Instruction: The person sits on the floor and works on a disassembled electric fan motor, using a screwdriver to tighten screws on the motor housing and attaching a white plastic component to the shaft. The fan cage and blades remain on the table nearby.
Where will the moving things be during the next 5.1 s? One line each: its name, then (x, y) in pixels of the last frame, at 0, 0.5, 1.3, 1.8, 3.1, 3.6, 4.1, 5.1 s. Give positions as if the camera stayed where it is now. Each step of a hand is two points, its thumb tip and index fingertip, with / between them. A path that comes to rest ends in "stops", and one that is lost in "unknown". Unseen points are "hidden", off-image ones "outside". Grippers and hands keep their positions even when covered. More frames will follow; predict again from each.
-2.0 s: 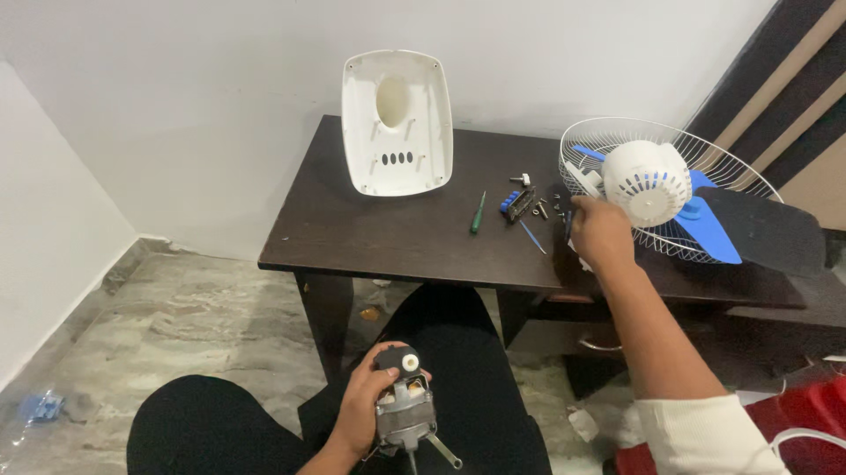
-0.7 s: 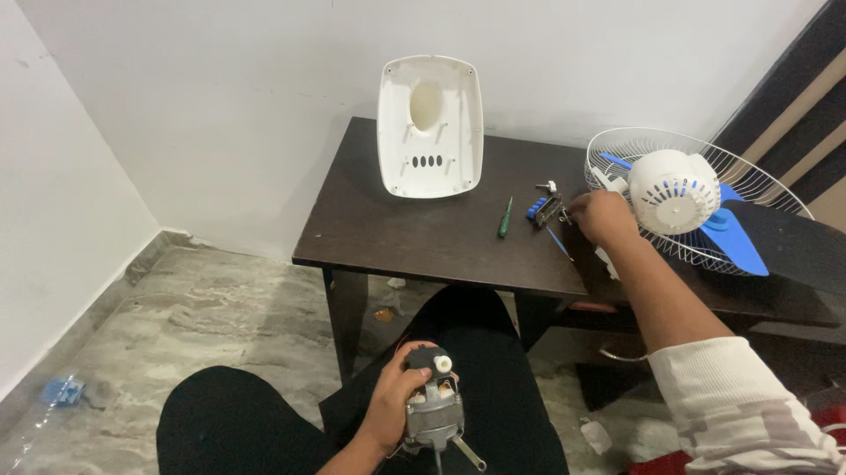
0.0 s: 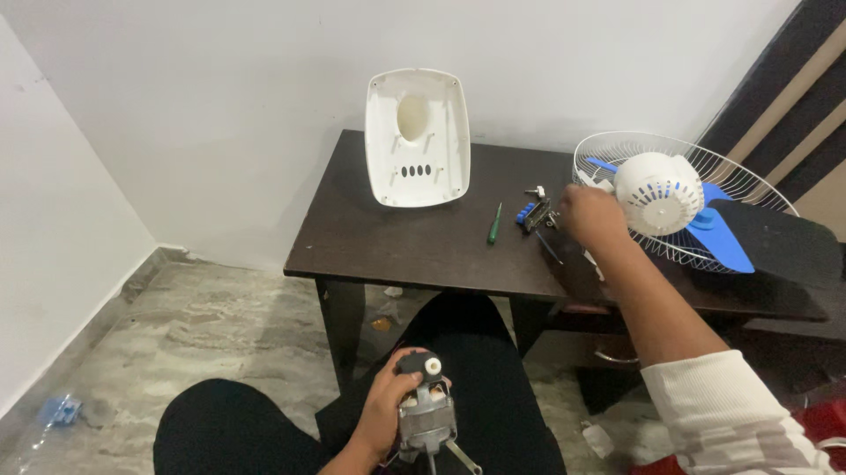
small metal screw: hidden (478, 365) hidden hidden hidden (555, 207) (558, 212) (449, 380)
right hand: (564, 204)/(566, 202) (487, 365)/(475, 362) (561, 246)/(561, 239) (634, 228)/(637, 220) (572, 214)/(562, 215) (562, 209)/(562, 207) (571, 204)/(562, 210) (455, 384)/(454, 382)

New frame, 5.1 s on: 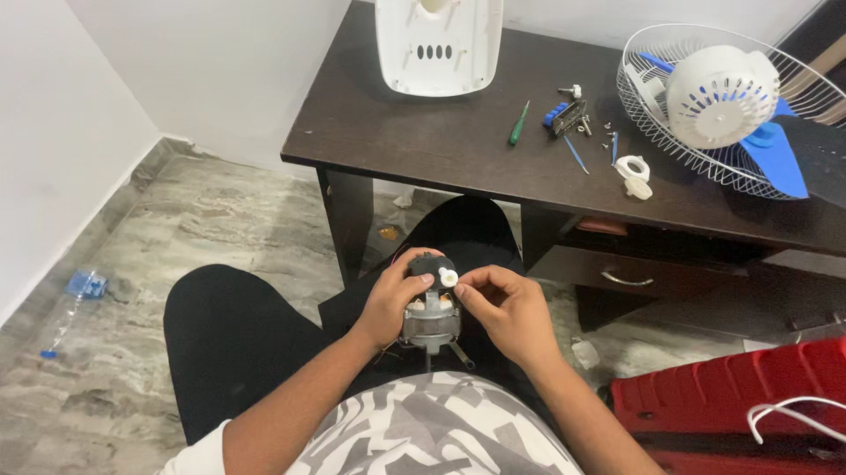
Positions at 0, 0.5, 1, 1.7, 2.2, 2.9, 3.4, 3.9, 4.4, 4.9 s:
metal fan motor with black gearbox: (431, 314) (433, 317) (429, 314) (430, 313) (430, 312) (431, 317) (427, 304) (424, 308) (420, 300) (409, 305)
green screwdriver: (518, 125) (518, 125) (518, 125) (518, 125) (518, 125) (518, 125) (510, 117) (521, 172) (489, 280) (441, 252)
left hand: (426, 278)/(442, 265) (427, 281)/(442, 266) (423, 278)/(441, 268) (422, 277)/(440, 267) (424, 278)/(439, 266) (423, 276)/(439, 266) (416, 265)/(431, 255) (415, 271)/(430, 261) (409, 266)/(422, 263) (401, 270)/(411, 272)
right hand: (460, 290)/(460, 289) (458, 288)/(461, 292) (453, 293)/(454, 285) (452, 293)/(458, 282) (450, 290)/(459, 284) (461, 276)/(471, 273) (485, 157)/(501, 126) (533, 210)/(520, 192) (492, 287)/(506, 261) (444, 246)/(450, 215)

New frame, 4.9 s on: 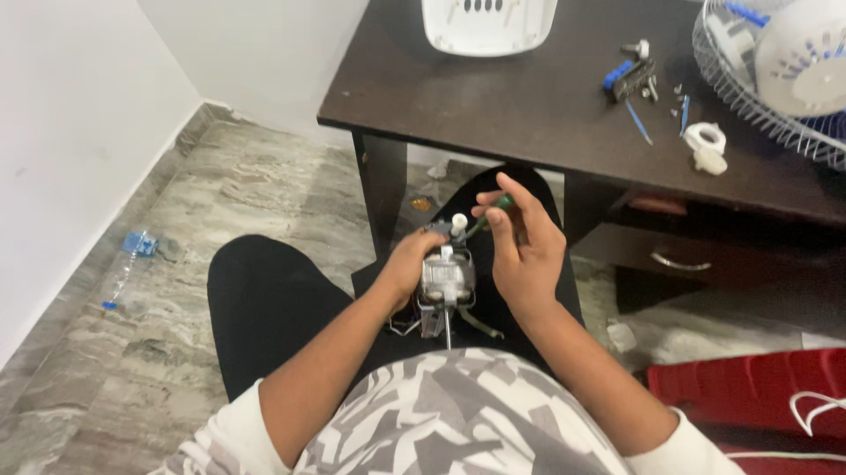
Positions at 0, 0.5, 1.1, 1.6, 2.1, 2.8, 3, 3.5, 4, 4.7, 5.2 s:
metal fan motor with black gearbox: (447, 272) (451, 263) (455, 267) (460, 273) (488, 292) (499, 302) (497, 300) (498, 292) (498, 294) (492, 301) (479, 297)
green screwdriver: (486, 218) (498, 217) (504, 217) (515, 237) (565, 296) (575, 309) (561, 307) (557, 309) (549, 305) (559, 319) (550, 311)
left hand: (441, 235)/(450, 238) (450, 229)/(459, 233) (455, 228)/(462, 235) (457, 231)/(463, 233) (512, 249)/(501, 240) (528, 270)/(514, 259) (526, 274)/(512, 259) (524, 258)/(516, 249) (524, 262)/(513, 243) (517, 274)/(507, 256) (502, 262)/(495, 252)
right hand: (492, 210)/(500, 177) (507, 212)/(512, 179) (506, 214)/(512, 181) (524, 235)/(533, 208) (568, 303)/(586, 297) (573, 316)/(588, 296) (564, 326)/(570, 310) (552, 319)/(564, 309) (562, 301)/(538, 319) (554, 328)/(562, 313) (541, 315)/(547, 300)

